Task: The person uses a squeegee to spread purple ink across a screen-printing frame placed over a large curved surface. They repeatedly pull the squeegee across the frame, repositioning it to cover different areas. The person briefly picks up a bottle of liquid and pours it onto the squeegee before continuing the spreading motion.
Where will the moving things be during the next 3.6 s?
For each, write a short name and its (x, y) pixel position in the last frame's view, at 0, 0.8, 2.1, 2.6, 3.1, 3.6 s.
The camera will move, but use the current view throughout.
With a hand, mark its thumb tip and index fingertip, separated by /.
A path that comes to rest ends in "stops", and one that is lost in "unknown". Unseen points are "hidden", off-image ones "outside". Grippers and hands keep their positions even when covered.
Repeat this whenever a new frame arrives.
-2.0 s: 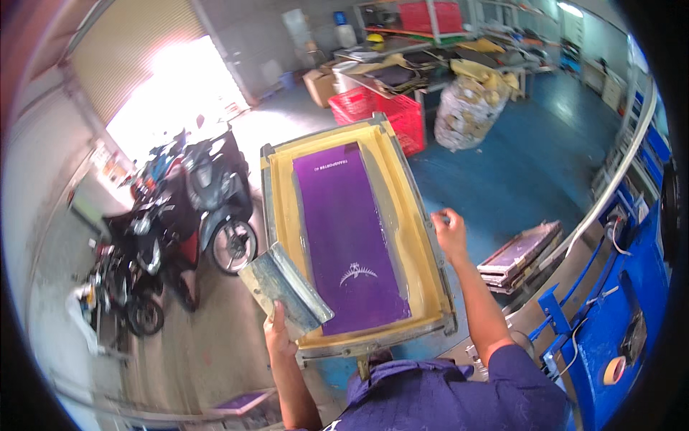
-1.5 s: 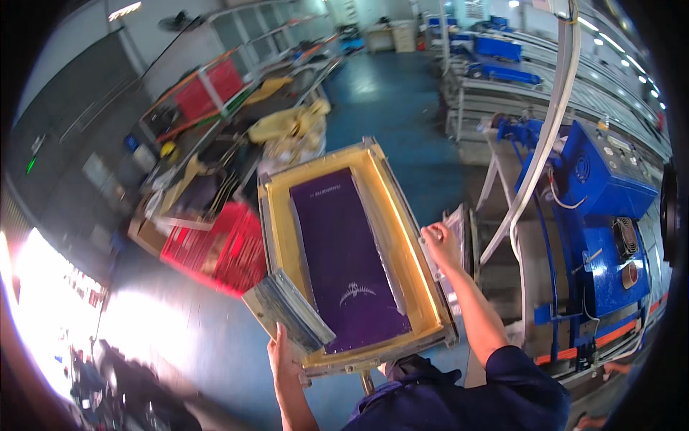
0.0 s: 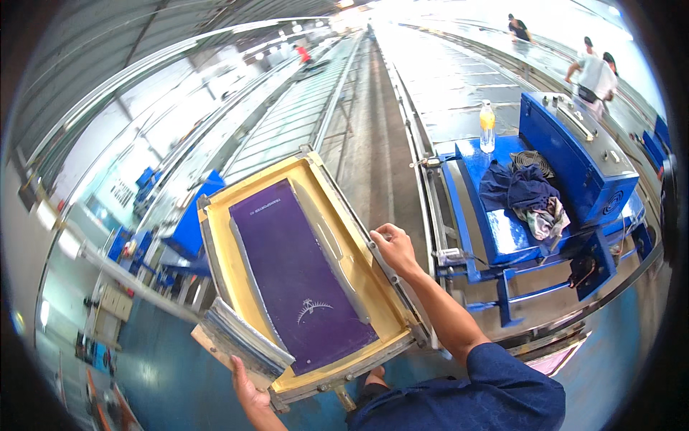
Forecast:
yellow-edged screen-printing frame with purple mesh: (301, 277) (390, 137) (472, 139) stops
wooden-handled squeegee: (242, 345) (334, 136) (441, 113) (434, 131) (467, 136) (479, 138)
left hand: (231, 360)/(240, 350) (325, 135)/(333, 140) (434, 115)/(436, 117) (430, 128)/(434, 126) (471, 132)/(473, 134) (481, 132)/(485, 136)
right hand: (372, 233)/(377, 235) (432, 124)/(436, 130) (484, 161)/(486, 166) (485, 163)/(486, 169) (481, 163)/(482, 168) (478, 158)/(481, 163)

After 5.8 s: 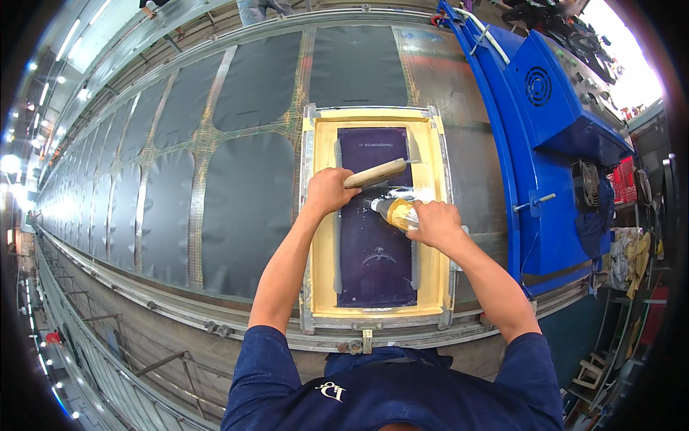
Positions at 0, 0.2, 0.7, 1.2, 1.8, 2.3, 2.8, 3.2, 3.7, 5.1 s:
wooden-handled squeegee: (369, 177) (367, 182) (375, 194) (378, 202) (380, 190) (379, 181) (382, 199) (381, 217) stops
clear plastic bottle with yellow label: (403, 213) (414, 217) (434, 227) (484, 243) (485, 250) (483, 256) (481, 257) (480, 257) (483, 259) (567, 261)
left hand: (357, 192)/(352, 181) (356, 196)/(351, 186) (357, 205)/(360, 192) (356, 216)/(366, 202) (357, 202)/(366, 189) (357, 191)/(366, 179) (358, 209)/(368, 195) (360, 228)/(370, 214) (358, 217)/(368, 203) (356, 224)/(368, 210)
right hand: (413, 235)/(422, 212) (421, 237)/(431, 215) (427, 246)/(437, 224) (470, 257)/(483, 242) (470, 263)/(483, 249) (467, 271)/(481, 256) unknown

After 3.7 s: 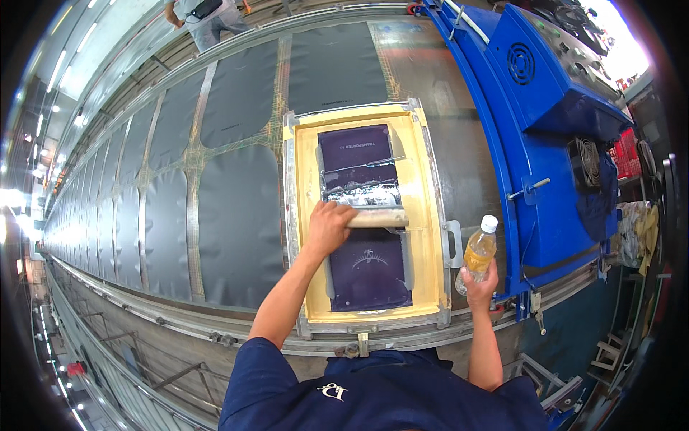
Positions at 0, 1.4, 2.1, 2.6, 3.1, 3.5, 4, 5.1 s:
wooden-handled squeegee: (368, 218) (369, 222) (363, 205) (367, 179) (370, 225) (364, 209) (369, 234) (370, 206)
clear plastic bottle with yellow label: (477, 254) (570, 251) (591, 223) stops
left hand: (345, 221)/(354, 206) (344, 228)/(354, 213) (339, 210)/(348, 195) (344, 194)/(352, 181) (347, 236)/(357, 220) (340, 212)/(349, 199) (344, 246)/(355, 228) (343, 223)/(354, 205)
right hand: (463, 270)/(478, 253) (548, 256)/(571, 242) (576, 215)/(594, 216) (571, 226)/(588, 224) (536, 258)/(539, 255) (463, 306)/(465, 300) stops

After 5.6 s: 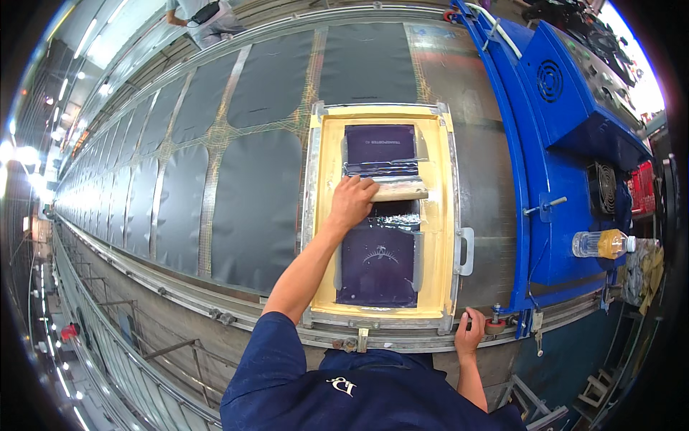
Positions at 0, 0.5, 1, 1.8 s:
wooden-handled squeegee: (391, 190) (345, 185) (385, 185) (385, 124)
left hand: (366, 204)/(376, 189) (345, 211)/(333, 211) (371, 205)/(366, 198) (366, 135)/(366, 126)
right hand: (466, 315)/(468, 309) (464, 314)/(467, 309) (466, 313)/(468, 308) (403, 115)/(412, 106)

